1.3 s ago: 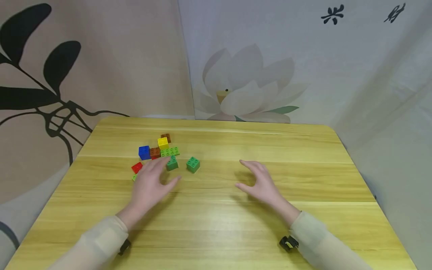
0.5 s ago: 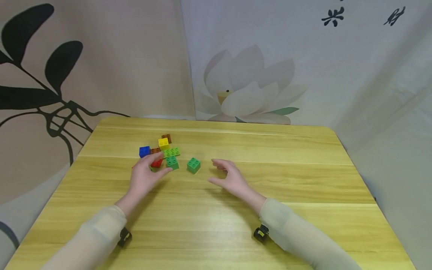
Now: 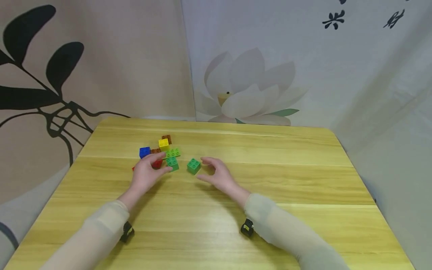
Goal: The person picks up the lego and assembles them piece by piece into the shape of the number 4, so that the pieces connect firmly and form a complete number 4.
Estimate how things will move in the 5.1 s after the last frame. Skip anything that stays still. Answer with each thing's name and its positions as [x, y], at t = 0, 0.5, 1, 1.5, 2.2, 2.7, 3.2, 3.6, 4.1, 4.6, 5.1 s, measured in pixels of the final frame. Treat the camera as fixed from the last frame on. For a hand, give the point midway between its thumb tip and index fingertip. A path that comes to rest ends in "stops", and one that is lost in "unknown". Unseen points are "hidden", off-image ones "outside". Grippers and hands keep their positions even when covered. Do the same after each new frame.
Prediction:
dark green square lego brick: [194, 167] [194, 165] [193, 166] [204, 172] [226, 175] [226, 175] [223, 174] stops
dark green square lego brick: [173, 164] [173, 164] [173, 164] [173, 165] [175, 165] [184, 165] [206, 163] [217, 164] [222, 165] [224, 167] [224, 168]
left hand: [164, 160] [166, 161] [167, 162] [168, 163] [170, 163] [180, 162] [202, 161] [213, 162] [218, 162] stops
right hand: [195, 167] [191, 164] [190, 166] [204, 171] [225, 174] stops

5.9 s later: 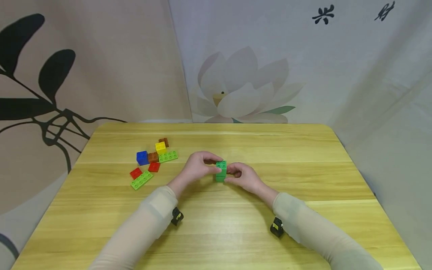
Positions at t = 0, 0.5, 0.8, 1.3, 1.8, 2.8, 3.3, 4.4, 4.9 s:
left hand: [218, 165] [218, 166] [218, 166] [218, 167] [217, 166] [176, 156] [167, 153] [168, 156] [168, 158]

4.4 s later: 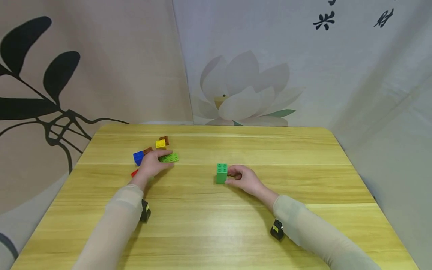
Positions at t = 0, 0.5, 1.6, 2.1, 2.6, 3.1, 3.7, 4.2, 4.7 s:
lime green flat lego plate: [169, 158] [170, 159] [187, 161] [200, 159] [210, 160] [214, 161] [217, 165] stops
left hand: [169, 158] [169, 159] [187, 160] [200, 159] [209, 159] [214, 161] [217, 164] stops

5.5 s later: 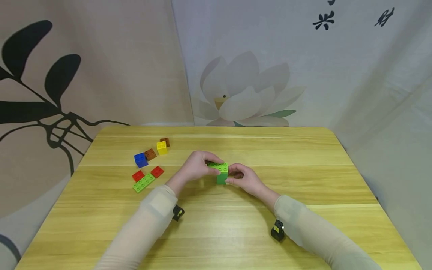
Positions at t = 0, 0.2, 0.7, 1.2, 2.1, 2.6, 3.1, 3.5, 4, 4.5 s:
left hand: [218, 168] [218, 168] [219, 168] [213, 164] [167, 168] [148, 175] [145, 179] [143, 180] stops
right hand: [222, 175] [222, 175] [222, 175] [222, 175] [223, 171] [222, 165] stops

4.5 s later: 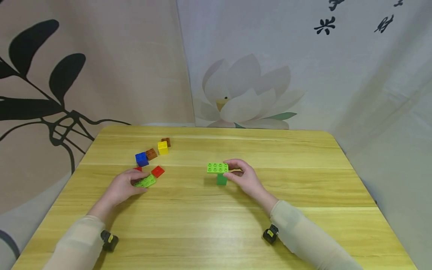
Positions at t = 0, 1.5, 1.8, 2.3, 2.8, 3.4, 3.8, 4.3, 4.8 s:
lime green flat lego plate: [146, 181] [172, 173] [181, 171] [195, 165] [202, 164] [206, 165] stops
left hand: [145, 181] [172, 172] [181, 170] [194, 165] [202, 164] [206, 165] stops

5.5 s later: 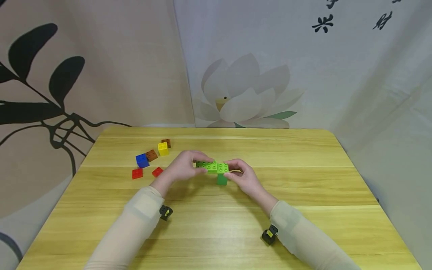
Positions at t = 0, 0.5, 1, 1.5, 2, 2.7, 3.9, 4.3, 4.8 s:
left hand: [207, 165] [207, 165] [207, 166] [207, 166] [208, 166] [207, 166] [207, 165] [199, 165] [173, 165]

